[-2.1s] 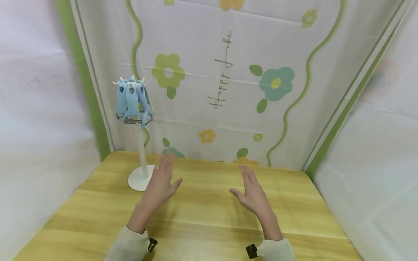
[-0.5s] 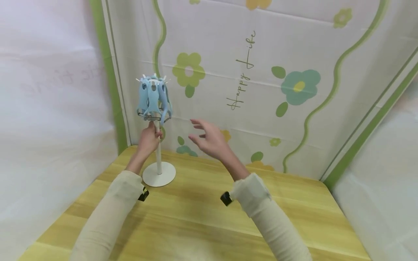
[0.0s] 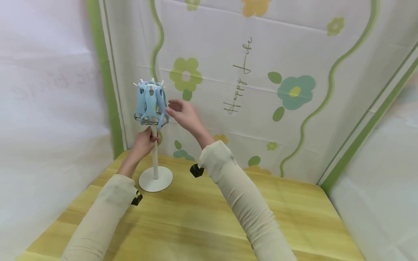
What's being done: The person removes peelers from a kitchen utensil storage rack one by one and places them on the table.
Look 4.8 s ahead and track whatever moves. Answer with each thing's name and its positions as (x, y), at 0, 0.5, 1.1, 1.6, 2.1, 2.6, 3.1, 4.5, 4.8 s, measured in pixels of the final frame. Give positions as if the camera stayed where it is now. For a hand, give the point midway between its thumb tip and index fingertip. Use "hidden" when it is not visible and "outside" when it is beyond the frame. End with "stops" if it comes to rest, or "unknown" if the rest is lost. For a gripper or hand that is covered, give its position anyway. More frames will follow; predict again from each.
periwinkle blue peeler: (161, 106) (162, 107) (167, 101) (172, 109) (173, 125) (172, 144) (169, 161) (163, 200) (163, 203)
right hand: (165, 105) (160, 104) (164, 99) (169, 109) (169, 127) (168, 145) (164, 164) (160, 201) (161, 206)

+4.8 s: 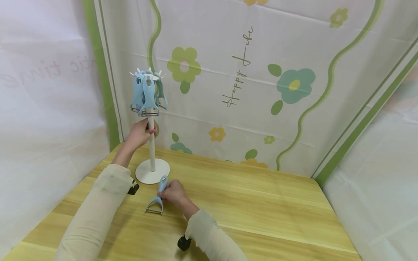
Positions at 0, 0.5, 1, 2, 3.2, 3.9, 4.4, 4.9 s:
light blue peeler: (149, 97) (149, 97) (149, 97) (149, 97) (148, 98) (150, 96) (151, 94) (156, 105)
right hand: (157, 197) (159, 195) (160, 194) (160, 151) (148, 96) (147, 96) (150, 96) (155, 109)

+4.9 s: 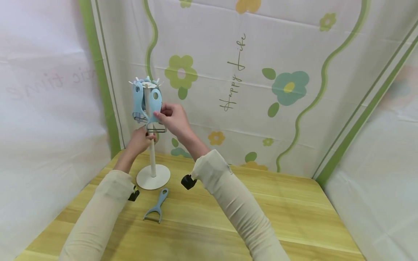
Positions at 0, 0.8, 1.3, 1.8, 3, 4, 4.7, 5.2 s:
light blue peeler: (155, 111) (158, 134) (161, 147) (166, 160) (174, 194) (174, 207) stops
right hand: (153, 114) (155, 137) (158, 150) (165, 162) (173, 195) (174, 207) (175, 209) (180, 200)

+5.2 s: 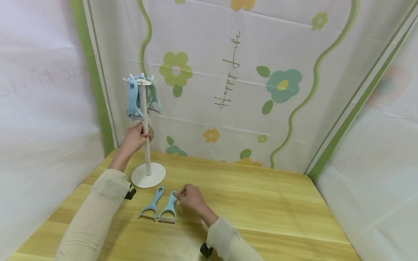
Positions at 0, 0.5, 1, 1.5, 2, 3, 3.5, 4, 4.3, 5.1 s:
light blue peeler: (133, 100) (133, 100) (133, 100) (133, 100) (133, 100) (133, 100) (133, 100) (148, 100) (153, 99) (164, 103)
right hand: (176, 198) (178, 191) (178, 190) (178, 188) (173, 177) (160, 128) (150, 106) (141, 105) (143, 105) (152, 110)

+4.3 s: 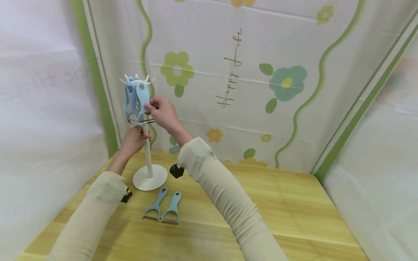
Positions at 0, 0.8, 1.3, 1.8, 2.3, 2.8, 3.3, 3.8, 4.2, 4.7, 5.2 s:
light blue peeler: (144, 102) (153, 106) (160, 117) (168, 128) (173, 138) (178, 152) (184, 165) (186, 177) (188, 189) (189, 198) (190, 205)
right hand: (143, 106) (152, 111) (158, 120) (166, 130) (171, 141) (176, 155) (183, 167) (186, 181) (187, 191) (189, 201) (191, 209)

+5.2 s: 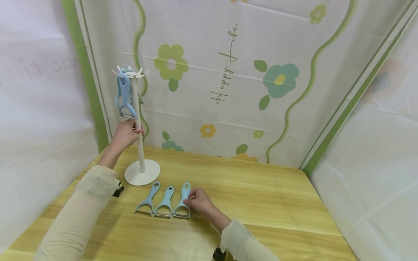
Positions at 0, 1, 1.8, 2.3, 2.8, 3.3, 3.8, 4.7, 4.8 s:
periwinkle blue peeler: (125, 98) (125, 98) (125, 98) (125, 98) (125, 98) (125, 98) (125, 98) (142, 95) (141, 95)
right hand: (184, 204) (186, 207) (185, 197) (184, 192) (178, 184) (167, 159) (157, 126) (141, 99) (139, 100)

